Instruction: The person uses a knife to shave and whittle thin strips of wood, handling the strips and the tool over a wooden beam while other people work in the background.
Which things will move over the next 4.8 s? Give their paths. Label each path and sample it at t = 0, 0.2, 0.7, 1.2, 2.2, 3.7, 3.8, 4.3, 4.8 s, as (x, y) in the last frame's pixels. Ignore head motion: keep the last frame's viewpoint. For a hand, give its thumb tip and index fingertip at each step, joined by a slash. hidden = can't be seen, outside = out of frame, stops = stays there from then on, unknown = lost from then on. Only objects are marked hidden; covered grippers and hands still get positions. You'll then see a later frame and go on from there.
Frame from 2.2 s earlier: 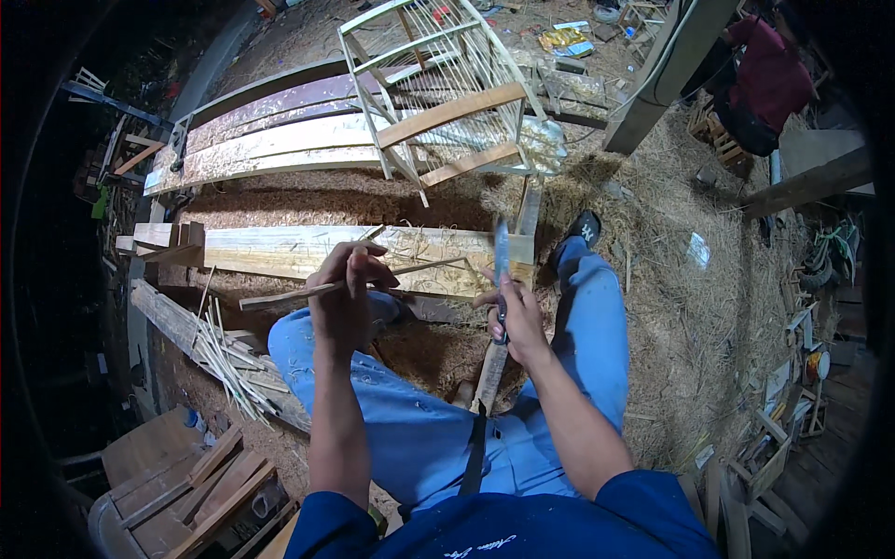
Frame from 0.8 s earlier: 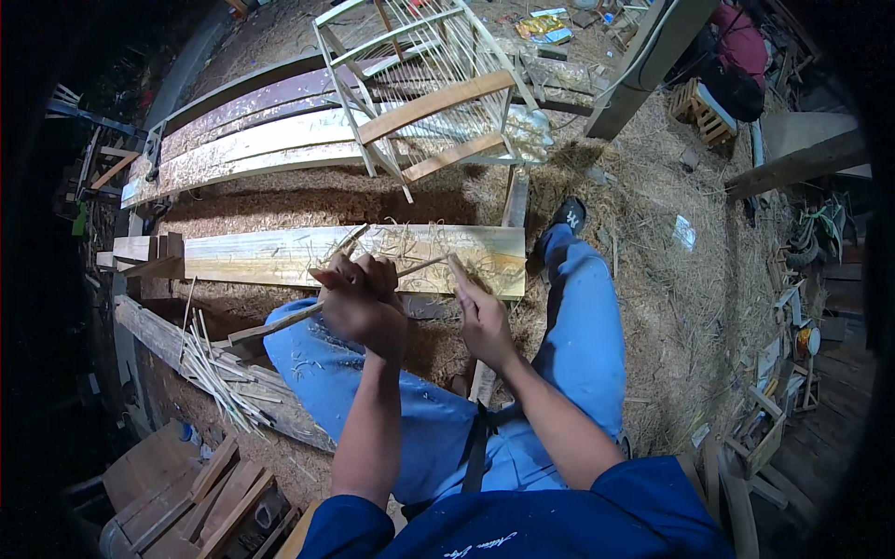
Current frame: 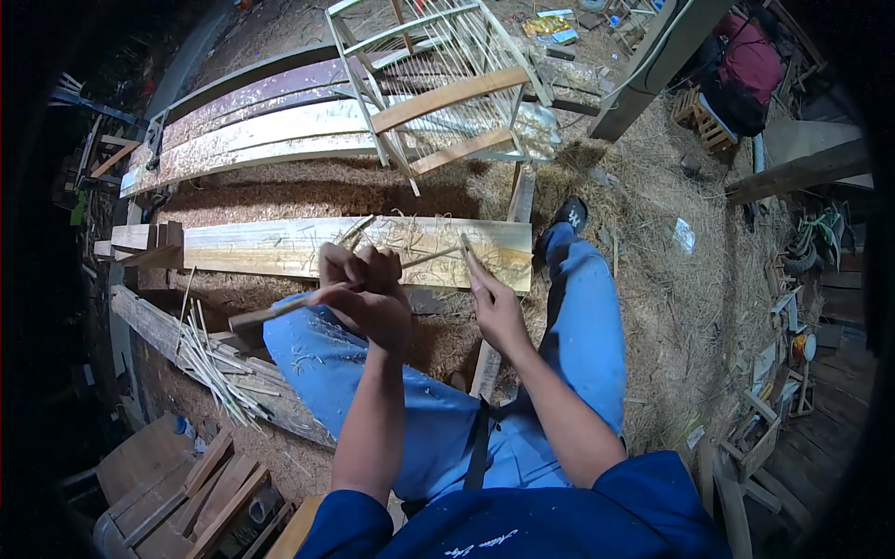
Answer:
whittling knife: (475, 271) (481, 287) (476, 271) (466, 253) (437, 263) (455, 259) (448, 261) (464, 269) (449, 263)
left hand: (307, 293)/(355, 276) (295, 298)/(335, 257) (285, 318)/(319, 250) (283, 329)/(343, 272) (296, 337)/(353, 305) (300, 327)/(356, 301) (302, 328)/(359, 301) (303, 315)/(357, 284) (292, 309)/(346, 297)
right hand: (476, 283)/(474, 251) (478, 291)/(476, 270) (483, 290)/(480, 255) (468, 273)/(466, 241) (446, 289)/(455, 292) (455, 287)/(466, 282) (453, 289)/(464, 284) (459, 289)/(470, 291) (449, 287)/(456, 293)

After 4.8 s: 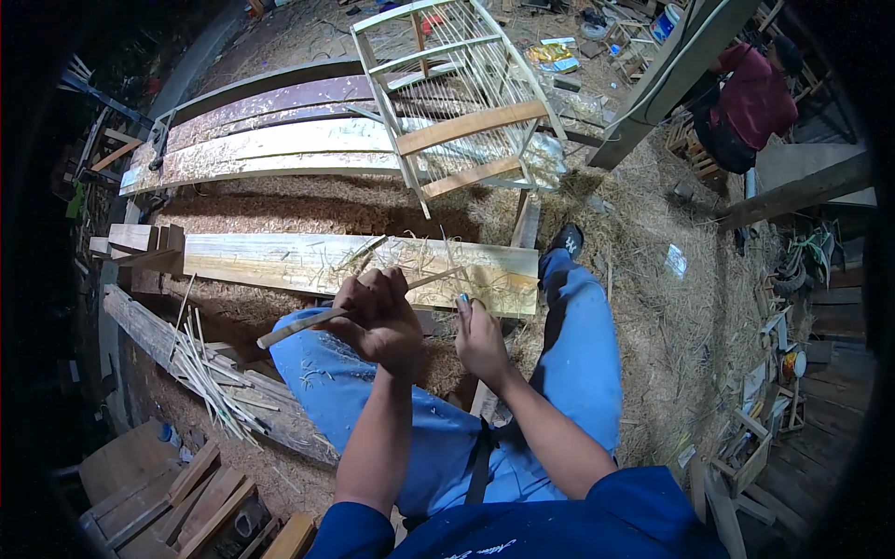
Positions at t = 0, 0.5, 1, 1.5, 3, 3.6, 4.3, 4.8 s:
right hand: (458, 308)/(463, 313) (460, 307)/(464, 313) (462, 303)/(464, 316) (465, 306)/(470, 313) (471, 289)/(475, 312) (476, 291)/(481, 314) (455, 300)/(457, 320) (465, 299)/(471, 313)

